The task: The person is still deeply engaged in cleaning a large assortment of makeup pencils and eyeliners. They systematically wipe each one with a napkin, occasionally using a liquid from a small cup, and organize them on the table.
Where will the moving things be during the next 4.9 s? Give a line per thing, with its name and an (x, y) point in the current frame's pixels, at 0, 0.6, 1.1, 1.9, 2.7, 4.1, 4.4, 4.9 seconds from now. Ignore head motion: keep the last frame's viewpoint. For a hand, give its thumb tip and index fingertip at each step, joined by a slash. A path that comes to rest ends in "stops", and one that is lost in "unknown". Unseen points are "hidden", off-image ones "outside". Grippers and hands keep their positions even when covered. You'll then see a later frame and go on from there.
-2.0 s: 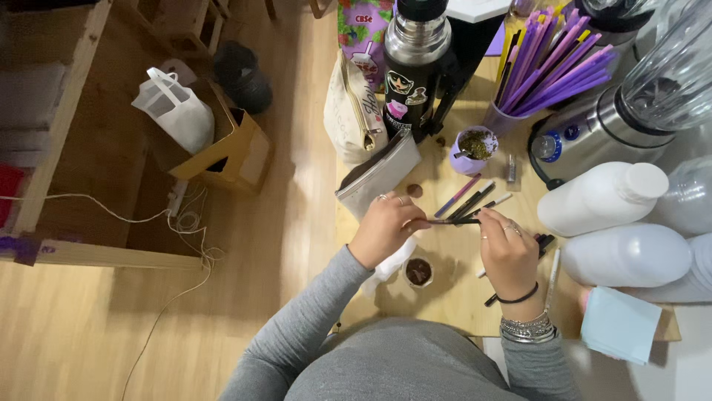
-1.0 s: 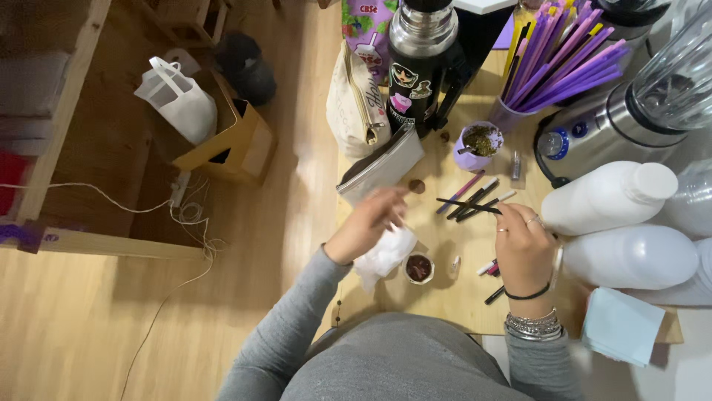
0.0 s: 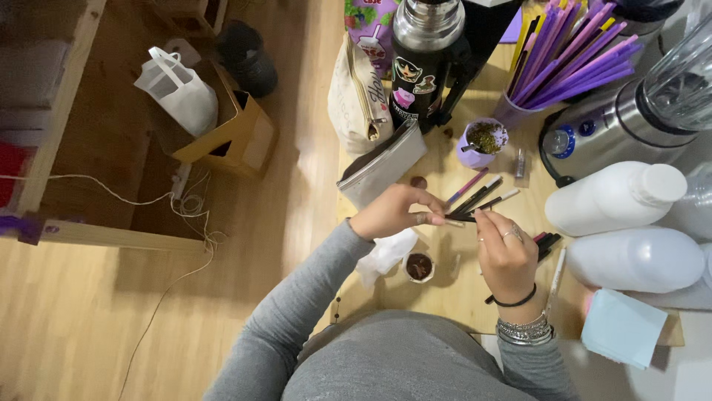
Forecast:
black makeup pencil: (465, 218) (458, 210) (524, 206) (488, 246) (467, 255) (384, 162) (401, 208) (418, 206)
clear pencil cap: (452, 223) (430, 180) (414, 191) (423, 232) (413, 248) (359, 175) (375, 222) (394, 227)
white napkin: (386, 254) (386, 254) (386, 254) (386, 254) (386, 254) (386, 254) (383, 247) (382, 222)
left hand: (447, 222)/(446, 216) (425, 188)/(424, 185) (418, 193)/(401, 189) (411, 231)/(414, 226) (395, 245)/(402, 238) (348, 183)/(350, 179) (367, 225)/(372, 226) (387, 236)/(385, 235)
right hand: (477, 214)/(477, 214) (489, 211)/(489, 210) (550, 239)/(543, 213) (523, 247)/(518, 248) (516, 251)/(507, 254) (473, 264)/(472, 259) (402, 238)/(411, 229) (408, 229)/(402, 211)

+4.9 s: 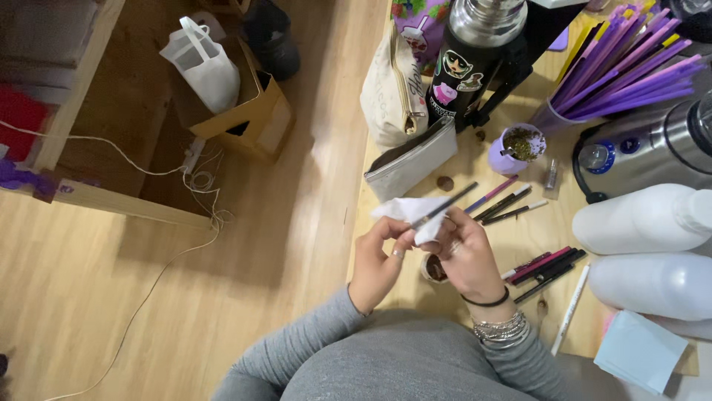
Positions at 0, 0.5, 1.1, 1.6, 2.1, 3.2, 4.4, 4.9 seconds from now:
black makeup pencil: (447, 204) (458, 220) (467, 218) (468, 233) (474, 227) (474, 255) (481, 256) (481, 247)
clear pencil cap: (419, 223) (426, 244) (437, 249) (439, 258) hidden (432, 263) (432, 264) (433, 255)
white napkin: (414, 216) (424, 235) (450, 250) (460, 258) (440, 249) (439, 267) (439, 248) (453, 260)
left hand: (412, 231)/(409, 230) (422, 250)/(419, 253) (427, 255)/(442, 264) (430, 262)/(441, 278) (437, 260)/(441, 270) (419, 263)/(416, 275) (413, 269)/(408, 271) (414, 263)/(408, 264)
right hand: (433, 226)/(428, 208) (433, 237)/(431, 243) (457, 242)/(445, 260) (490, 226)/(439, 229) (439, 256)/(437, 253) (437, 286)/(442, 259) (483, 254)/(475, 222) (458, 253)/(443, 234)

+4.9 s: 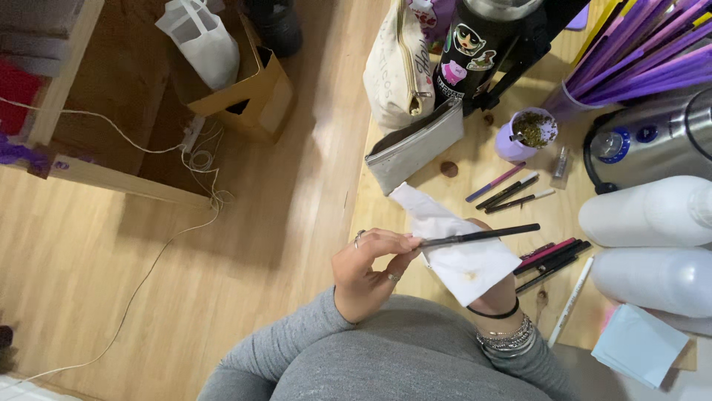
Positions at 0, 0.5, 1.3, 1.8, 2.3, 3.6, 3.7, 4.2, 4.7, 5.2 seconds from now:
black makeup pencil: (489, 234) (484, 220) (443, 185) (426, 119) hidden hidden hidden hidden hidden hidden
white napkin: (458, 247) (437, 243) (429, 234) (551, 241) (490, 306) (473, 292) (473, 292) (473, 292) (474, 310) (533, 264)
dark eyeliner pencil: (513, 190) (513, 190) (513, 190) (513, 190) (513, 190) (530, 222) (537, 248) (521, 290) (537, 309) (517, 255)
grey zip pouch: (415, 146) (415, 146) (415, 146) (423, 144) (438, 143) (420, 146) stops
left hand: (418, 249)/(411, 250) (421, 255)/(414, 240) (448, 202)/(441, 201) (406, 139)/(389, 148) (416, 135)/(424, 130) (499, 238)/(486, 234) (500, 264)/(489, 259) (450, 287)/(451, 275) (486, 287)/(477, 291) (486, 270)/(503, 270)
right hand: (463, 240)/(448, 219) (431, 256)/(434, 251) (429, 240)/(432, 236) (549, 258)/(547, 250) (493, 319)/(491, 297) (529, 287)/(527, 271) (526, 278)/(521, 264) (557, 308)/(555, 308) (542, 335)/(534, 328) (519, 293)/(522, 286)

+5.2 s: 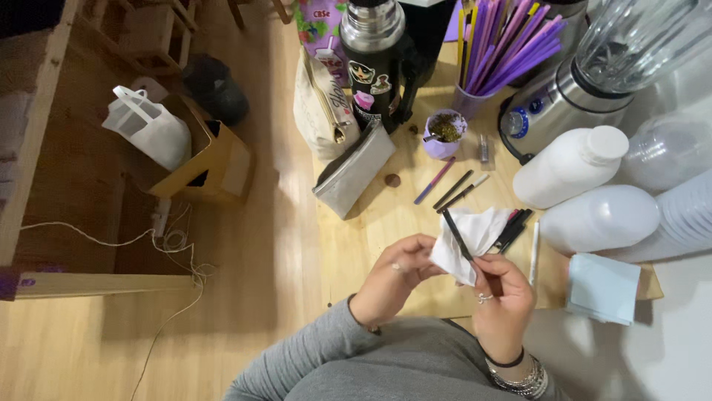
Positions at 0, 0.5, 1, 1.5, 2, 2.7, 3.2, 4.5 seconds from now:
white napkin: (465, 239) (465, 253) (456, 255) (432, 244) (463, 285) (426, 293) (420, 301) (423, 274)
dark eyeliner pencil: (458, 237) (417, 256) (420, 266) (459, 284) (446, 249) (403, 263) hidden (435, 264)
left hand: (431, 258)/(446, 253) (439, 269)/(433, 270) (427, 271)/(419, 275) (413, 255)/(396, 268) (425, 284)/(437, 288) (425, 267)/(430, 272) (412, 276)/(429, 280) (420, 263)/(419, 253)
right hand: (473, 271)/(475, 264) (448, 283)/(448, 286) (451, 295)/(454, 291) (482, 305)/(491, 307) (466, 288)/(471, 269) (445, 290)/(450, 287) (462, 300)/(466, 303) (448, 267)/(447, 272)

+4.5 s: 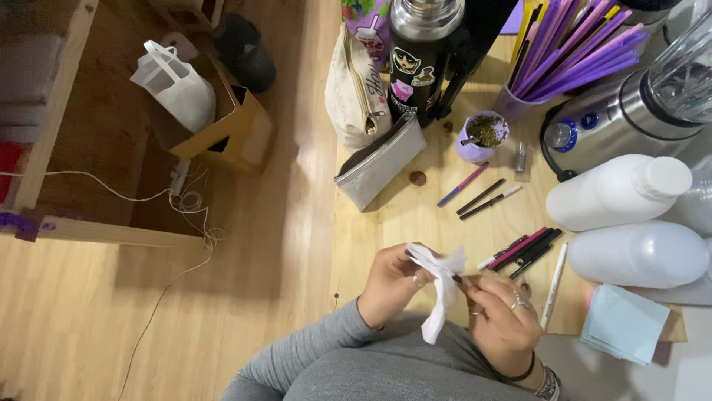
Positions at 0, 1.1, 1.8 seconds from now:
white napkin: (441, 284) (450, 316) (438, 238)
dark eyeliner pencil: (456, 278) (556, 300) (566, 295)
left hand: (439, 271)/(438, 261) (459, 310)/(443, 316) (436, 233)/(440, 228)
right hand: (469, 283)/(467, 287) (521, 305)/(515, 301) (565, 305)/(551, 302)

